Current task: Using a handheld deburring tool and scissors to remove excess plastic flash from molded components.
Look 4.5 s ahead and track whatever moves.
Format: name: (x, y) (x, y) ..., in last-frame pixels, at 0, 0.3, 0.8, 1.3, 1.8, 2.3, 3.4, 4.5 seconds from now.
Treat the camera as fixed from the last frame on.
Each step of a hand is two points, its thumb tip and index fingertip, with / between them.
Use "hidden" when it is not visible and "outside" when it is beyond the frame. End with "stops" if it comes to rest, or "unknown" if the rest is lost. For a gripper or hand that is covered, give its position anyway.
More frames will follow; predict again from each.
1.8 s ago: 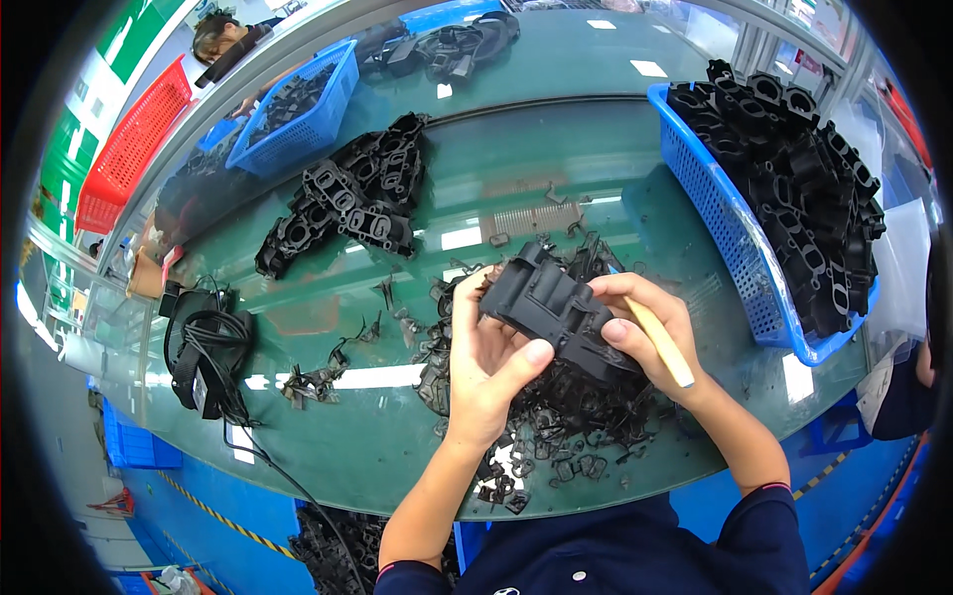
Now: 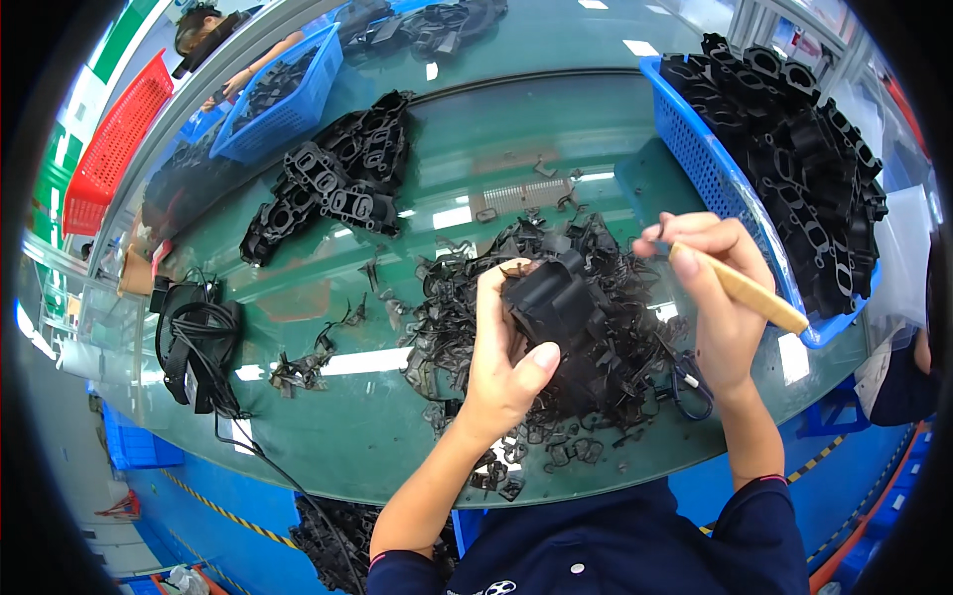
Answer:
black molded plastic housing: (554, 302) (539, 300) (515, 298) (516, 306) (491, 303) (498, 294) (544, 304) (548, 313)
deburring knife with yellow handle: (733, 286) (680, 336) (658, 359) (685, 355) (694, 314) (701, 339) (652, 333) (649, 342)
left hand: (561, 346)/(526, 257) (521, 322)/(508, 249) (529, 344)/(466, 245) (541, 345)/(447, 263) (455, 314)/(462, 247) (482, 310)/(441, 249) (588, 368)/(518, 269) (583, 367)/(517, 266)
right hand: (673, 258)/(675, 252) (613, 328)/(620, 311) (587, 354)/(596, 339) (611, 308)/(619, 298) (625, 309)/(631, 289) (618, 314)/(627, 274) (595, 328)/(608, 301) (601, 310)/(610, 307)

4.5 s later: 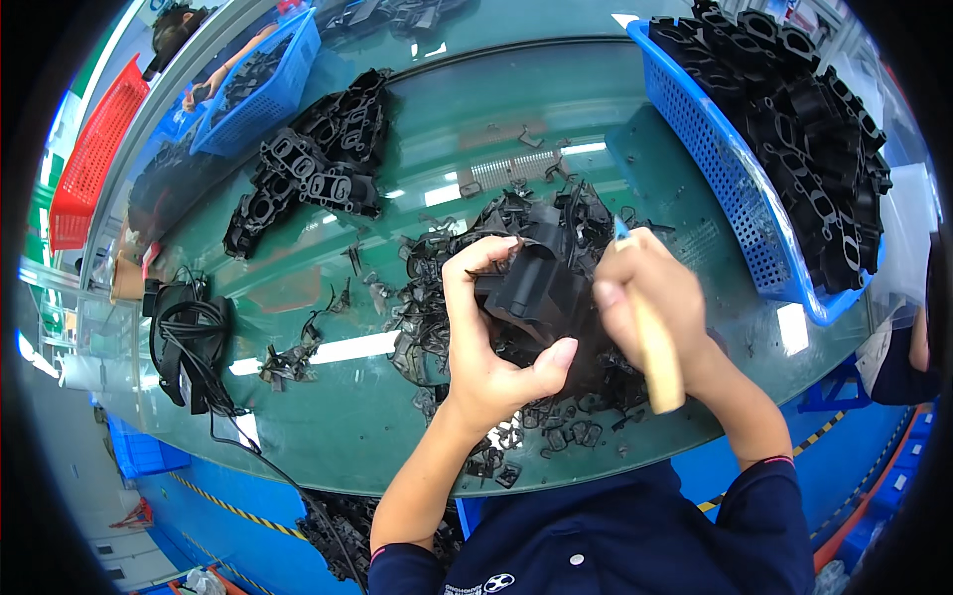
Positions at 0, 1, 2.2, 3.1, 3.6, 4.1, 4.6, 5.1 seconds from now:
black molded plastic housing: (536, 290) (564, 296) (490, 271) (485, 273) (470, 268) (522, 300) (543, 292) (546, 298)
deburring knife with yellow handle: (648, 320) (664, 303) (626, 322) (630, 320) (644, 311) (637, 321) (636, 313) (700, 291)
left hand: (576, 348)/(501, 241) (592, 358)/(555, 260) (488, 295)/(421, 228) (477, 293)/(425, 249) (410, 278)/(442, 227) (547, 341)/(514, 237) (559, 325)/(524, 261) (570, 317)/(513, 254)
right hand: (594, 286)/(604, 283) (594, 290)/(599, 258) (567, 316)/(573, 281) (576, 292)/(588, 287) (570, 293)/(567, 283) (584, 295)/(594, 290) (594, 293)/(601, 287) (651, 230)/(634, 245)

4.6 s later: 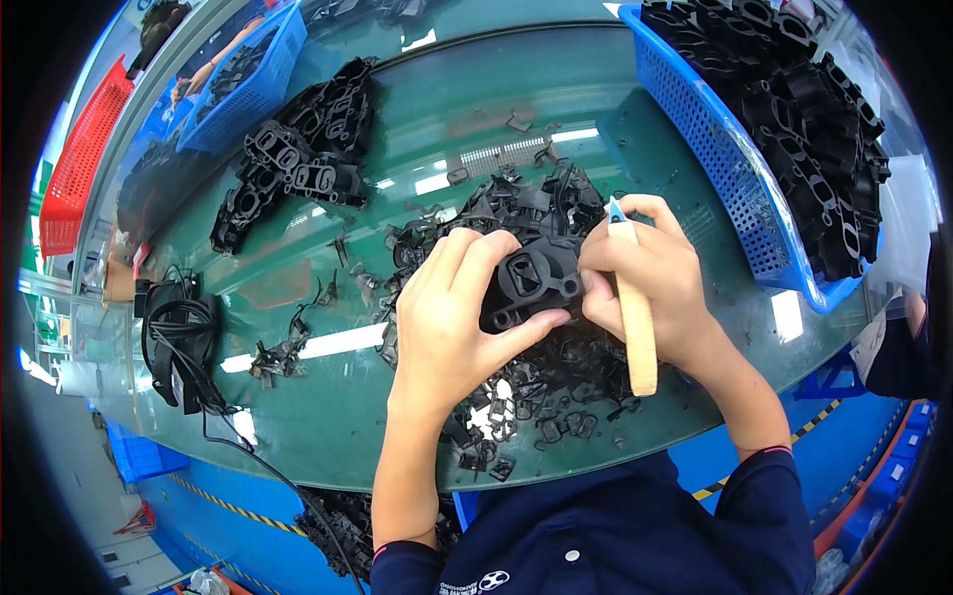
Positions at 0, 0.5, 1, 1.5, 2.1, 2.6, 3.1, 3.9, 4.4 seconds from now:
black molded plastic housing: (533, 280) (536, 285) (539, 290) (531, 277) (525, 275) (522, 268) (524, 266) (536, 265) (404, 254)
deburring knife with yellow handle: (631, 300) (698, 277) (707, 257) (671, 307) (659, 307) (682, 266) (679, 277) (671, 294) (744, 207)
left hand: (551, 313)/(513, 247) (562, 305)/(501, 240) (560, 305)/(511, 233) (557, 292)/(501, 235) (557, 291)/(499, 239) (553, 287)/(489, 235) (553, 288)/(489, 236) (561, 301)/(500, 241) (348, 239)/(413, 190)
right hand: (586, 279)/(594, 273) (646, 213)/(628, 229) (644, 210)/(624, 183) (595, 272)/(606, 252) (590, 260)/(603, 254) (603, 259)/(610, 243) (600, 260)/(608, 243) (605, 236)/(621, 232) (678, 158)/(674, 157)

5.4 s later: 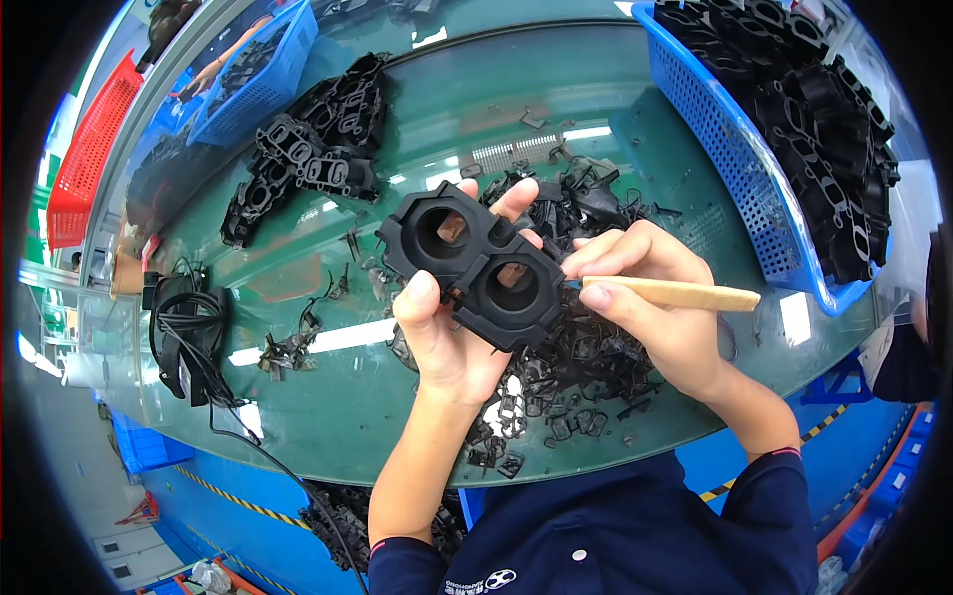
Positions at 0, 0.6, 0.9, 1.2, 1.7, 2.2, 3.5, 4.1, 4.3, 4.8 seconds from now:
black molded plastic housing: (476, 268) (420, 236) (447, 248) (475, 253) (493, 261) (451, 261) (487, 267) (525, 264) (518, 264) (507, 256)
deburring knife with yellow handle: (666, 293) (667, 343) (677, 313) (680, 304) (618, 314) (725, 246) (636, 316) (667, 320) (647, 346) (629, 360)
left hand: (418, 278)/(471, 181) (349, 239)/(403, 203) (365, 237)/(435, 207) (404, 237)/(480, 213) (512, 250)/(488, 232) (441, 224)/(447, 220) (493, 233)/(492, 238) (483, 246)/(548, 256) (508, 246)/(537, 265) (511, 248)/(508, 261)
right hand: (583, 292)/(589, 278) (584, 370)/(600, 354) (603, 344)/(611, 327) (617, 225)/(590, 223) (564, 291)/(583, 288) (662, 203)/(666, 206) (571, 302)/(576, 286) (604, 274)/(620, 253) (579, 310)/(593, 293) (578, 315)/(592, 302)

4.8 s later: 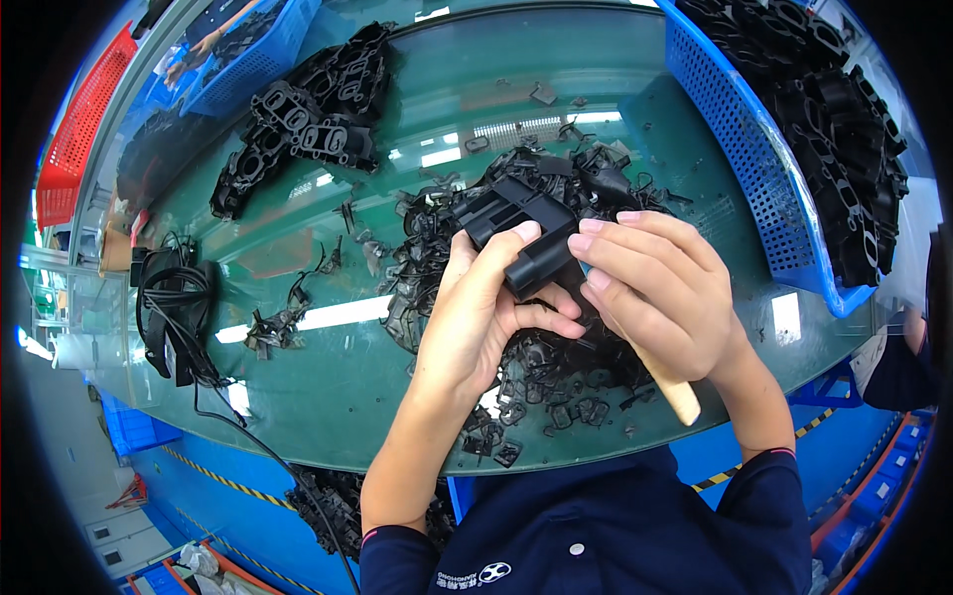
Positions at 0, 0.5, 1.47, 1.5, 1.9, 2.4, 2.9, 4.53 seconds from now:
black molded plastic housing: (518, 231) (525, 226) (526, 233) (527, 233) (566, 231) (572, 236) (548, 238) (560, 216)
deburring knife with yellow handle: (643, 348) (733, 225) (698, 234) (688, 231) (673, 274) (729, 232) (735, 272) (691, 304)
left hand: (523, 222)/(515, 237) (542, 234)/(512, 208) (534, 262)/(496, 173) (535, 263)/(495, 172) (577, 298)/(541, 161) (577, 310)/(550, 174) (566, 274)/(518, 176) (600, 284)/(506, 166)
right hand: (591, 298)/(608, 285) (671, 187)/(670, 172) (653, 202)/(658, 174) (640, 213)/(646, 176) (603, 265)/(623, 243) (665, 185)/(683, 197) (676, 226)/(637, 207) (637, 227)/(660, 225)

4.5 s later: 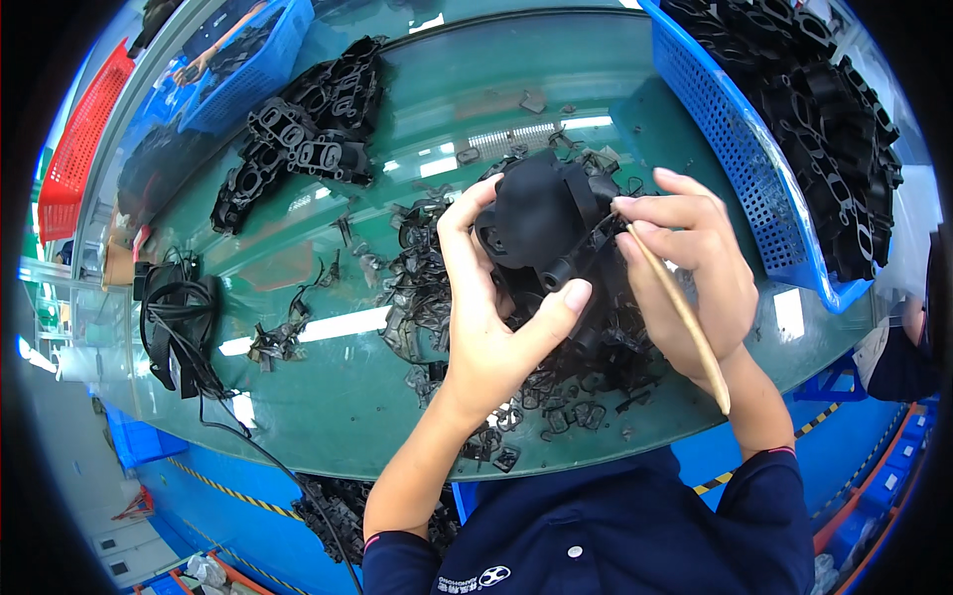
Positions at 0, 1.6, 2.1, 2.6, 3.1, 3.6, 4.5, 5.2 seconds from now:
black molded plastic housing: (545, 226) (542, 241) (549, 244) (545, 262) (551, 269) stops
deburring knife with yellow handle: (677, 308) (668, 323) (658, 329) (700, 296) (690, 308) (649, 351) (695, 302) (689, 323)
left hand: (587, 291)/(492, 179) (592, 284)/(504, 198) (599, 290)/(514, 200) (599, 292)/(510, 212) (603, 296)/(510, 221) (601, 297)/(508, 230) (599, 286)/(518, 219) (543, 285)/(547, 210)
right hand: (623, 233)/(643, 231) (609, 273)/(630, 262) (604, 260)/(623, 251) (620, 270)/(636, 250) (612, 274)/(632, 259) (600, 286)/(624, 281) (607, 253)/(638, 243) (603, 288)/(630, 266)

